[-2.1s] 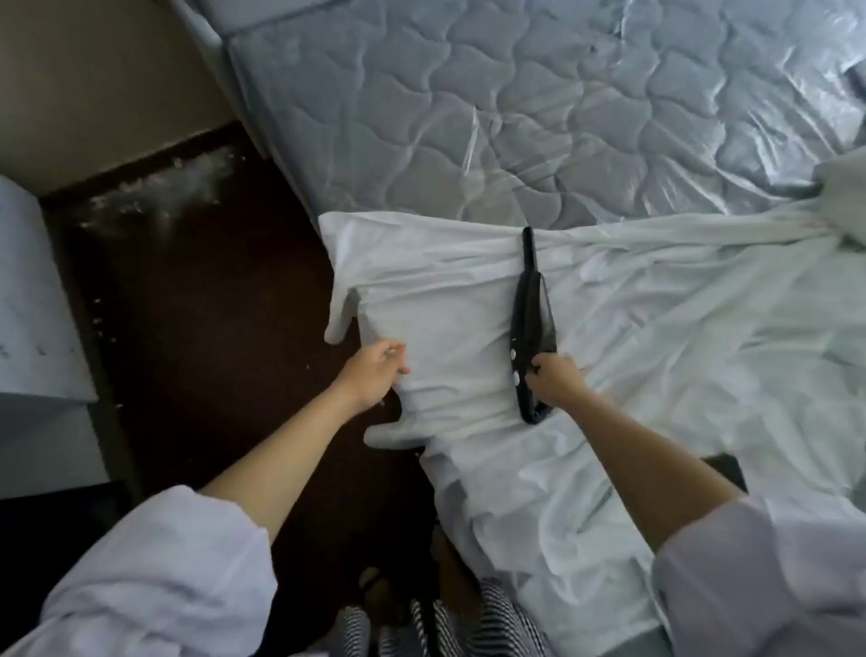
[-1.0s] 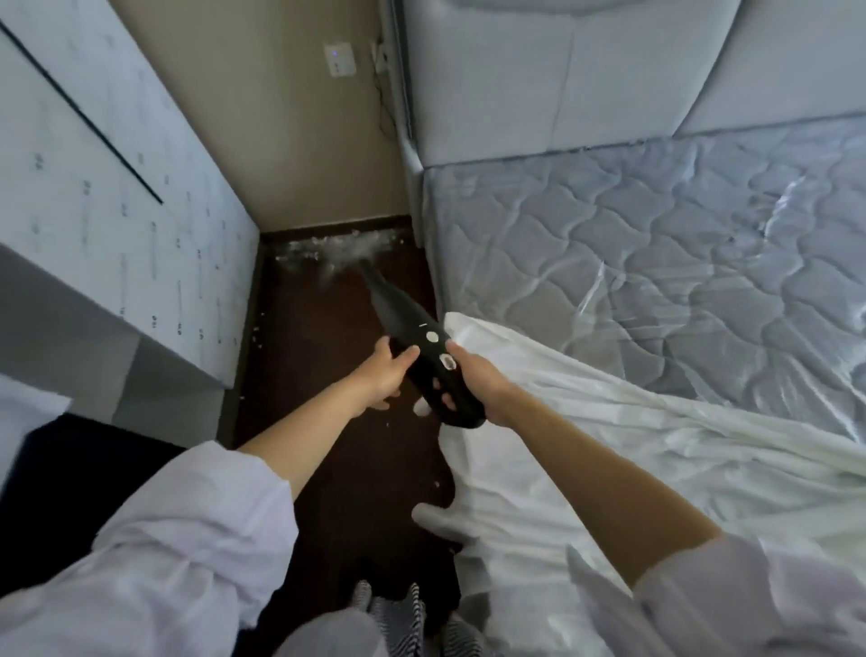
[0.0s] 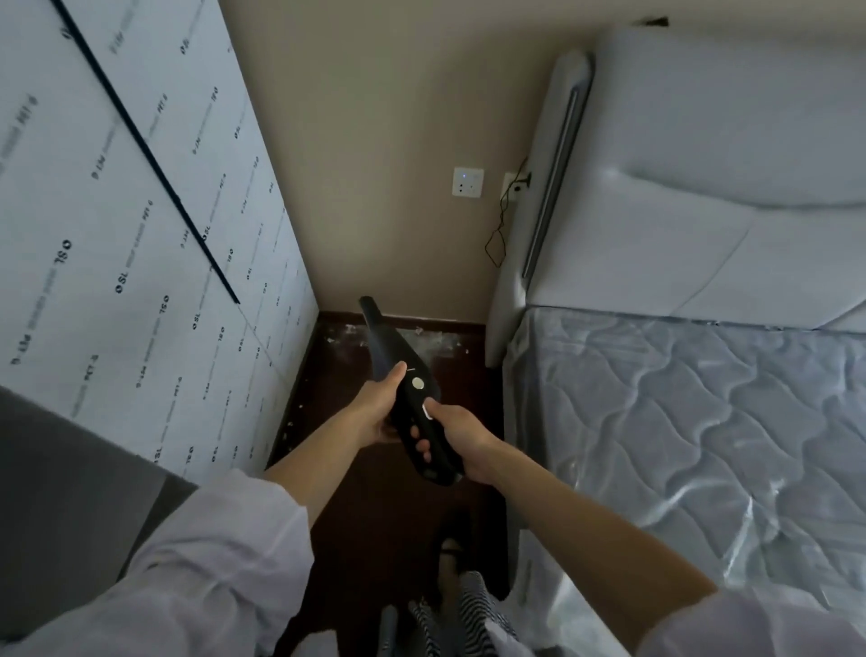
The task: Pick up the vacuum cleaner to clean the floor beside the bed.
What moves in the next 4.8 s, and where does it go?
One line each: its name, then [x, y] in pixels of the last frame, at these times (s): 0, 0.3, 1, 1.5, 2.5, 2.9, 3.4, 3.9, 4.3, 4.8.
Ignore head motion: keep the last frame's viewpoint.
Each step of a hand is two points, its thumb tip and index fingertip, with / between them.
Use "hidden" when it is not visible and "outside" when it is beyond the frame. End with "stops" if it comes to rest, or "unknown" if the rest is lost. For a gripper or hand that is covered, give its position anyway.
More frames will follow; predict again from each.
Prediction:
black handheld vacuum cleaner: [409, 389] [399, 318] [390, 320] [390, 356] [376, 376] [371, 371] [366, 363] [367, 368] [361, 368] [347, 356]
left hand: [406, 366]/[408, 393] [395, 302]/[401, 328] [387, 314]/[380, 331] [386, 350]/[388, 360] [372, 374]/[376, 382] [366, 367]/[371, 374] [361, 358]/[366, 365] [361, 364]/[367, 370] [350, 367]/[360, 371] [347, 366]/[344, 360]
right hand: [428, 400]/[409, 426] [417, 320]/[403, 340] [400, 321]/[392, 333] [393, 356]/[389, 369] [378, 373]/[381, 384] [372, 367]/[375, 378] [367, 359]/[369, 369] [368, 364]/[370, 374] [362, 363]/[364, 373] [347, 350]/[348, 360]

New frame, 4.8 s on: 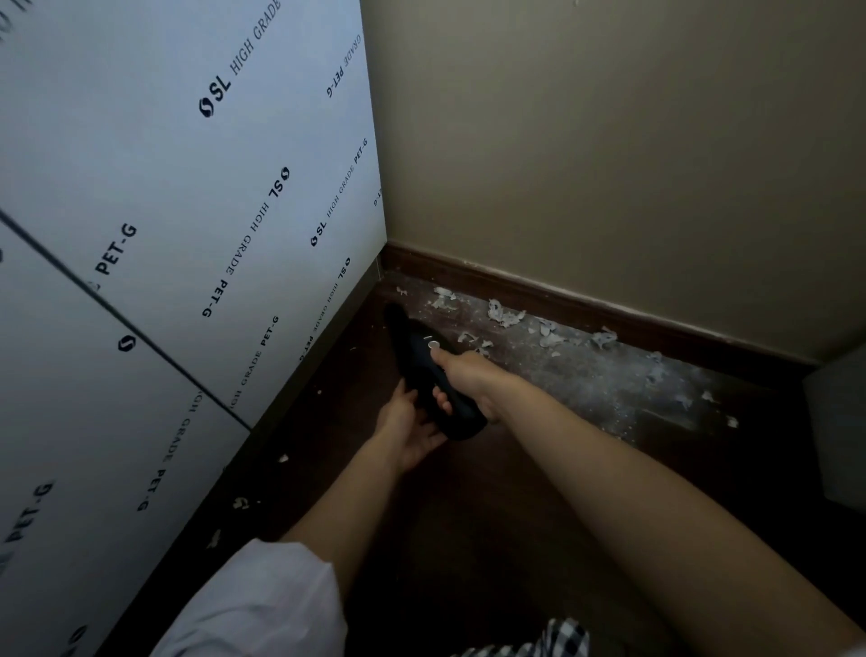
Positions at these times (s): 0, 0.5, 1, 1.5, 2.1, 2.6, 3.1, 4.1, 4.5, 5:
black handheld vacuum cleaner: [426, 366] [423, 343] [435, 384] [419, 455] [386, 520] [345, 575] [416, 488] [455, 380] [462, 353] [442, 334]
left hand: [420, 393]/[416, 373] [429, 378]/[413, 352] [456, 429]/[444, 392] [453, 496]/[454, 466] [426, 552]/[429, 523] [394, 598]/[397, 565] [429, 526]/[437, 508] [456, 411]/[471, 406] [455, 374]/[468, 374] [431, 351]/[443, 348]
right hand: [431, 348]/[427, 379] [426, 320]/[424, 350] [440, 376]/[445, 410] [435, 443]/[449, 468] [404, 509]/[429, 538] [359, 558]/[391, 579] [425, 477]/[440, 514] [465, 361]/[459, 391] [472, 332]/[463, 355] [452, 309]/[441, 335]

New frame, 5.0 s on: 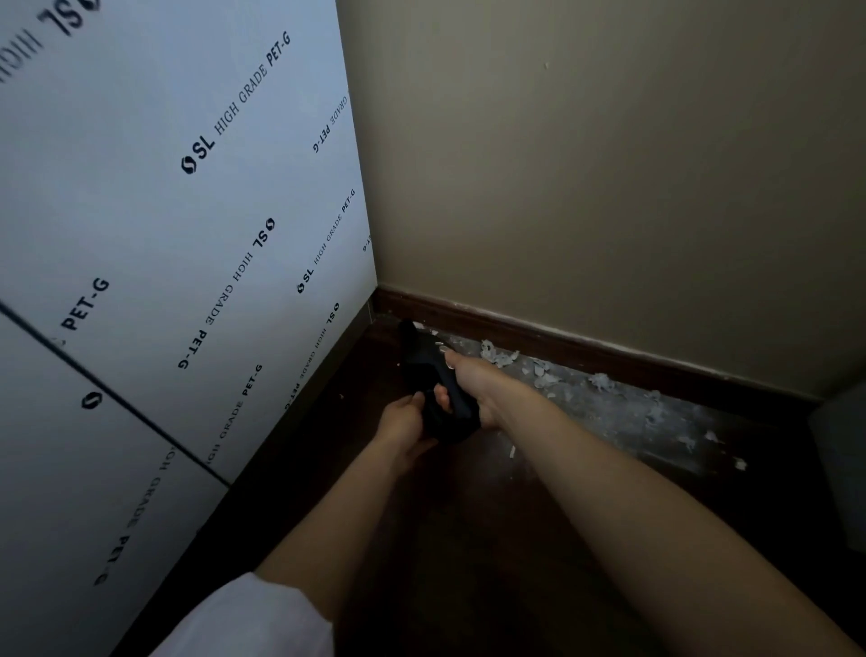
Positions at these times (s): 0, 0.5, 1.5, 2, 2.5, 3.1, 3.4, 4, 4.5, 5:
black handheld vacuum cleaner: [432, 378] [471, 406] [466, 430] [469, 441] [489, 469] [491, 484] [513, 511] [520, 478] [491, 419] [498, 411]
left hand: [421, 396]/[433, 393] [460, 429]/[480, 428] [460, 465]/[478, 455] [465, 476]/[476, 464] [494, 510]/[498, 476] [490, 523]/[498, 490] [531, 556]/[534, 520] [520, 520]/[539, 499] [486, 450]/[492, 427] [488, 443]/[483, 417]
right hand: [440, 352]/[430, 380] [485, 387]/[473, 418] [478, 414]/[464, 449] [481, 420]/[470, 455] [503, 451]/[496, 489] [506, 463]/[500, 509] [533, 492]/[531, 539] [537, 463]/[527, 500] [503, 398]/[493, 428] [513, 392]/[501, 422]

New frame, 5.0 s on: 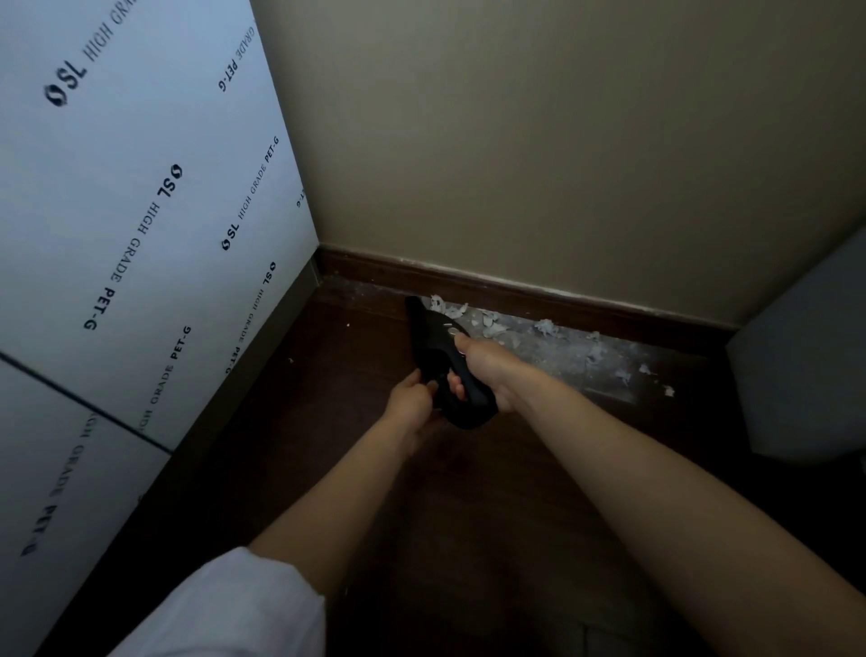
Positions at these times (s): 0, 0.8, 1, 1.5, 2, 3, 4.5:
black handheld vacuum cleaner: [441, 358] [474, 370] [458, 365] [444, 358] [494, 380] [497, 386] [492, 408]
left hand: [434, 389]/[430, 366] [468, 401]/[466, 375] [449, 398]/[447, 372] [433, 388]/[433, 364] [479, 409]/[479, 384] [484, 418]/[477, 391] [479, 438]/[475, 408]
right hand: [452, 336]/[443, 367] [487, 351]/[475, 386] [468, 345]/[458, 377] [457, 338]/[447, 367] [509, 365]/[491, 396] [515, 372]/[494, 405] [507, 390]/[486, 425]

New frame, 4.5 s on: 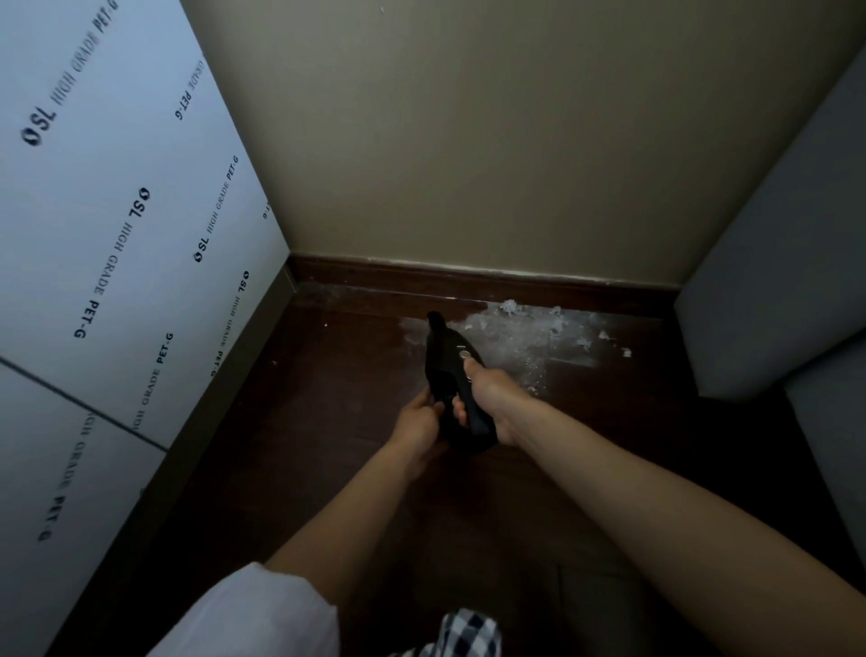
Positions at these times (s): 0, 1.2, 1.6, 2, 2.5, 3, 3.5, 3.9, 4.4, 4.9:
black handheld vacuum cleaner: [453, 378] [476, 394] [439, 399] [469, 410] [447, 416] [498, 438] [462, 449] [477, 479] [481, 450] [497, 489]
left hand: [444, 406]/[441, 382] [462, 426]/[467, 395] [427, 431]/[429, 402] [456, 438]/[466, 407] [440, 448]/[439, 416] [487, 474]/[492, 437] [462, 485]/[454, 444] [483, 522]/[475, 472] [477, 488]/[474, 444] [504, 537]/[481, 486]
right hand: [463, 359]/[449, 394] [487, 370]/[472, 405] [450, 374]/[440, 407] [484, 387]/[467, 421] [461, 392]/[446, 431] [514, 417]/[496, 456] [478, 424]/[467, 470] [497, 451]/[490, 501] [500, 423]/[491, 474] [516, 459]/[510, 516]

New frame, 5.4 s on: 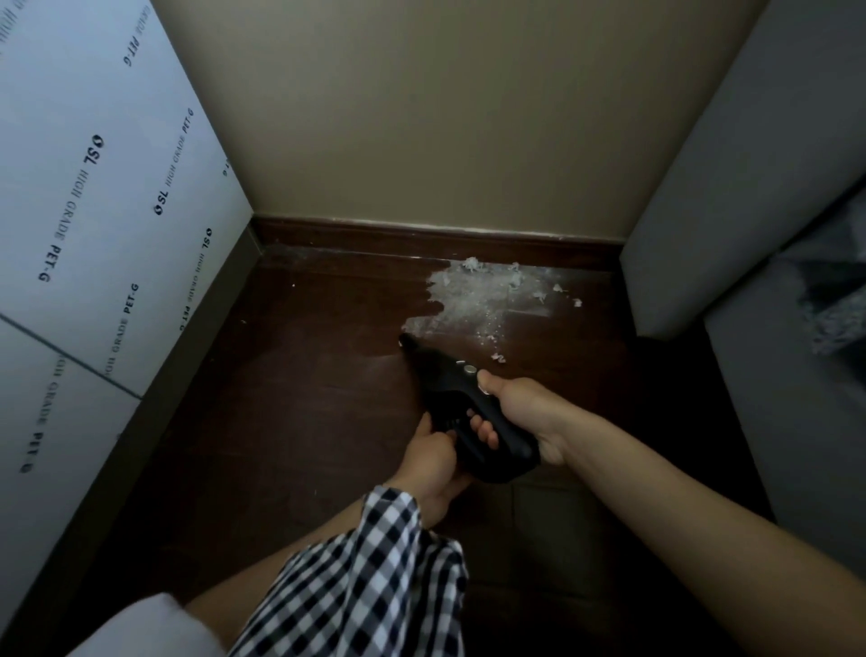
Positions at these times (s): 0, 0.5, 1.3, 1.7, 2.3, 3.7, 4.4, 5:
black handheld vacuum cleaner: [459, 400] [453, 375] [469, 401] [533, 425] [554, 406] [467, 327] [430, 292] [475, 299]
left hand: [461, 432]/[459, 397] [450, 403]/[450, 372] [469, 441]/[475, 405] [512, 459]/[525, 430] [531, 437]/[546, 410] [460, 350]/[474, 333] [425, 319]/[422, 298] [468, 328]/[467, 305]
right hand: [474, 372]/[466, 416] [468, 343]/[458, 382] [487, 373]/[479, 416] [553, 396]/[536, 437] [574, 381]/[557, 418] [482, 303]/[465, 335] [442, 270]/[431, 298] [488, 281]/[469, 310]

